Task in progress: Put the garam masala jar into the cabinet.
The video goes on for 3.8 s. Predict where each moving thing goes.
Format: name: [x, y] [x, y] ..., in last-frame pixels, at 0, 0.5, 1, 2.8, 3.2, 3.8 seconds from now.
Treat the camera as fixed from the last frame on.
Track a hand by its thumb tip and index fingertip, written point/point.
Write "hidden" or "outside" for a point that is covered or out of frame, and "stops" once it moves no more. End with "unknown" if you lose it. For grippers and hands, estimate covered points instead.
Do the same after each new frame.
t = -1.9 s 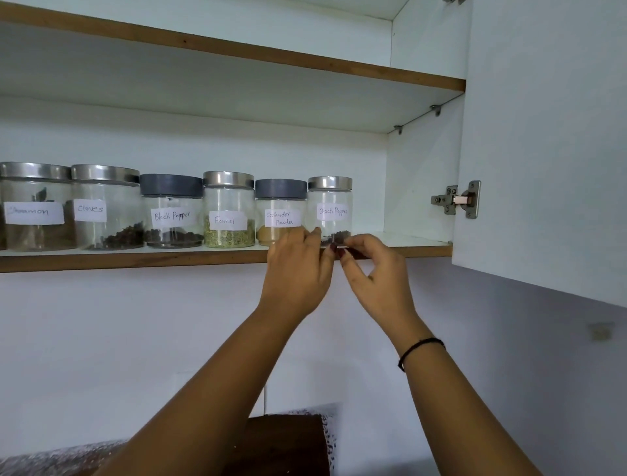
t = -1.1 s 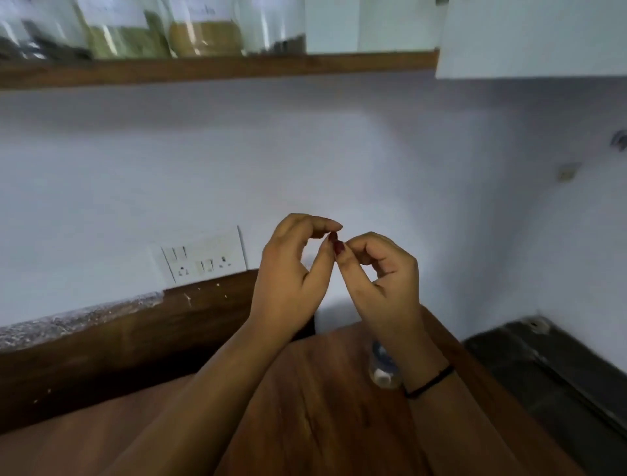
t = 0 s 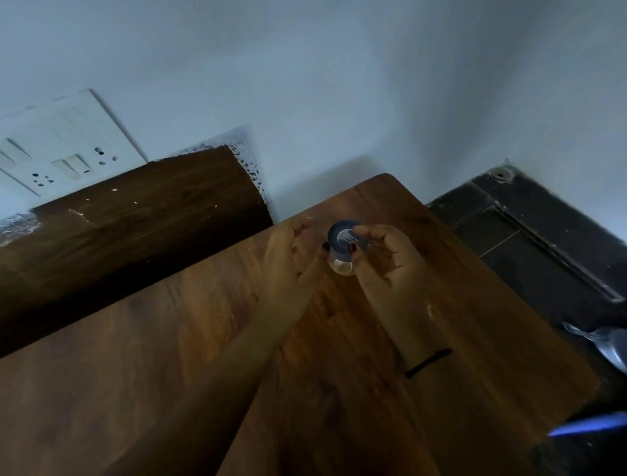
garam masala jar with grey lid: [345, 247] [347, 241] [345, 242] hidden outside outside
left hand: [322, 244]/[315, 222] [352, 255]/[329, 223] [357, 255]/[326, 226] unknown

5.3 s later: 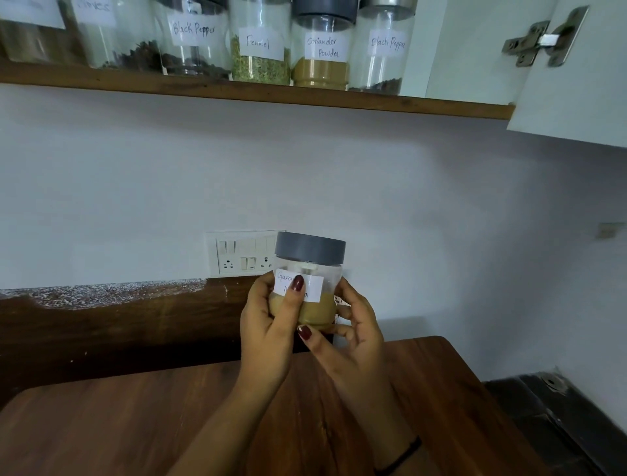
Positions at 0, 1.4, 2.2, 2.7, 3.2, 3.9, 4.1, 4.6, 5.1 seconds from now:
garam masala jar with grey lid: [308, 282] [474, 48] [459, 51] [450, 53] [443, 54] stops
left hand: [299, 286]/[298, 274] [448, 100]/[424, 55] [439, 94]/[414, 63] [424, 89]/[406, 72] [424, 88]/[409, 66] [424, 89]/[410, 64] [422, 91]/[409, 68] stops
right hand: [301, 324]/[334, 277] [472, 100]/[483, 70] [460, 83]/[464, 67] [449, 85]/[451, 79] [443, 83]/[444, 96] [439, 87]/[445, 87] [439, 88]/[446, 86] [440, 90]/[457, 75] [439, 89]/[455, 78]

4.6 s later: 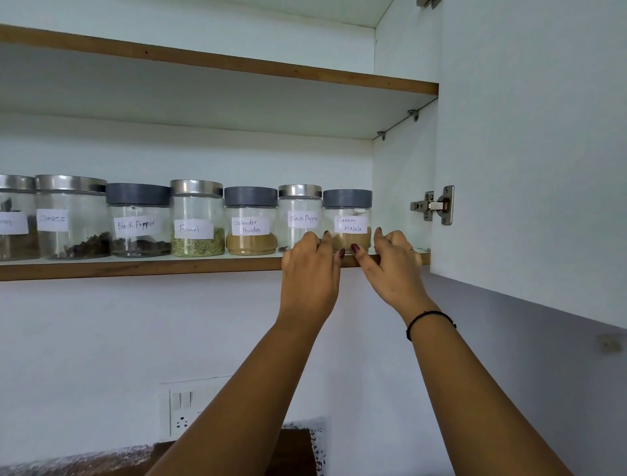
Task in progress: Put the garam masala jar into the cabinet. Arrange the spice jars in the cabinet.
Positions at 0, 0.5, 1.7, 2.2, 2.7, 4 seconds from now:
left hand: [334, 250]/[325, 233] [334, 250]/[324, 234] [334, 250]/[326, 234] [325, 256]/[328, 234] [153, 222]/[164, 198] outside
right hand: [356, 246]/[374, 230] [356, 246]/[373, 233] [357, 247]/[376, 229] [360, 249]/[378, 229] [256, 211]/[273, 186] outside

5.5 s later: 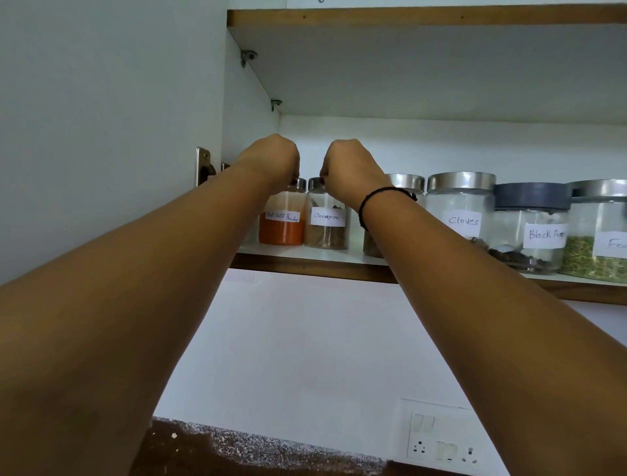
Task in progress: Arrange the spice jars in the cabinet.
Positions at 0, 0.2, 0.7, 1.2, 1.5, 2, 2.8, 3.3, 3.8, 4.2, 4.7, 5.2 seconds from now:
cloves jar with steel lid: [460, 214] [460, 214] [460, 214] [460, 214] [460, 214] [460, 214] [460, 214] [454, 223] [451, 221] [441, 221] [427, 221] [420, 222]
cinnamon jar with steel lid: [400, 196] [400, 196] [400, 196] [400, 196] [400, 196] [400, 196] [400, 196] [402, 216] [397, 216] [391, 217] [382, 217] [379, 218]
red chilli powder jar with steel lid: [283, 213] [284, 213] [286, 215] [289, 217] [290, 218] [300, 204] stops
right hand: [337, 174]/[330, 173] [333, 175]/[331, 175] [334, 181]/[328, 181] [331, 187]/[330, 193] [331, 196]/[329, 202] [320, 184]/[329, 162] [451, 156]/[445, 163] [451, 171]/[439, 169] [472, 179]/[467, 186] [454, 185]/[449, 191] [429, 189]/[431, 193] [427, 200]/[426, 203]

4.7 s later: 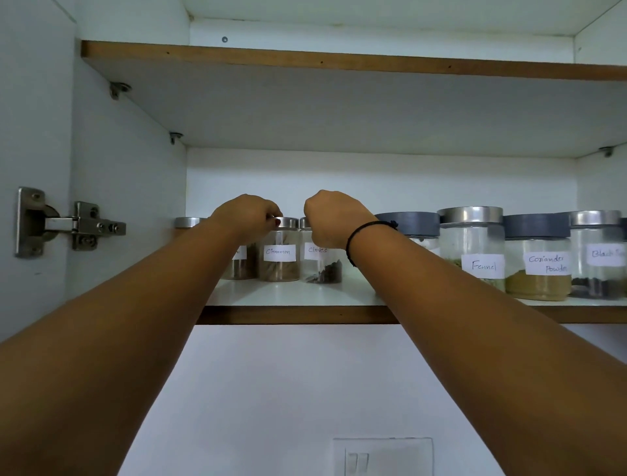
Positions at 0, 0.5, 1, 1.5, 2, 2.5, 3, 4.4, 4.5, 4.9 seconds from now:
fennel jar with steel lid: [473, 251] [473, 251] [473, 251] [473, 251] [473, 251] [461, 258] [445, 257] [405, 253] stops
black pepper jar with grey lid: [412, 240] [412, 240] [412, 240] [412, 240] [412, 240] [420, 256] [405, 256] [372, 255] stops
left hand: [274, 218]/[278, 214] [272, 222]/[278, 213] [272, 219]/[278, 213] [265, 206]/[271, 185] [312, 217]/[317, 213] [426, 213]/[420, 213] [399, 228]/[399, 223] [367, 232]/[364, 226] stops
right hand: [326, 220]/[324, 224] [329, 229]/[325, 233] [327, 235]/[325, 235] [324, 234]/[320, 190] [392, 194]/[387, 176] [472, 200]/[461, 209] [462, 204]/[450, 210] [426, 225]/[402, 214] [424, 226]/[401, 215] [423, 233]/[398, 222]

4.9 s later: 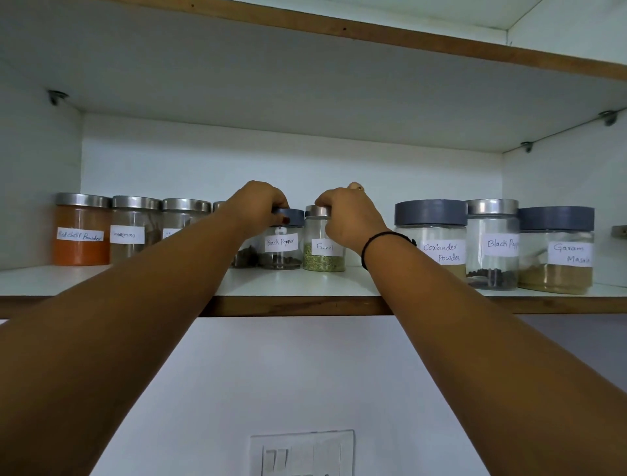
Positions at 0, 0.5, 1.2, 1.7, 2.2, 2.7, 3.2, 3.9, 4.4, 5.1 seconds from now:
black pepper jar with steel lid: [492, 244] [492, 244] [492, 244] [492, 244] [492, 244] [492, 244] [471, 246] [436, 244] [420, 243] [409, 243]
coriander powder jar with grey lid: [434, 244] [434, 244] [434, 244] [434, 244] [434, 244] [457, 243] [433, 245] [399, 243] [385, 243] [376, 243]
black pepper jar with grey lid: [281, 240] [283, 239] [283, 239] [294, 231] stops
left hand: [284, 217]/[282, 212] [284, 216]/[271, 221] [286, 211]/[277, 222] [292, 192]/[289, 176] [363, 176]/[356, 172] [453, 212]/[446, 204] [423, 218]/[420, 209] [393, 223]/[389, 215] [380, 225]/[376, 216] [371, 225]/[368, 215]
right hand: [340, 219]/[318, 207] [337, 226]/[325, 216] [334, 228]/[328, 218] [328, 187]/[326, 169] [383, 137]/[374, 137] [503, 192]/[492, 205] [486, 193]/[472, 202] [450, 203]/[437, 209] [439, 214]/[421, 216] [434, 225]/[418, 223]

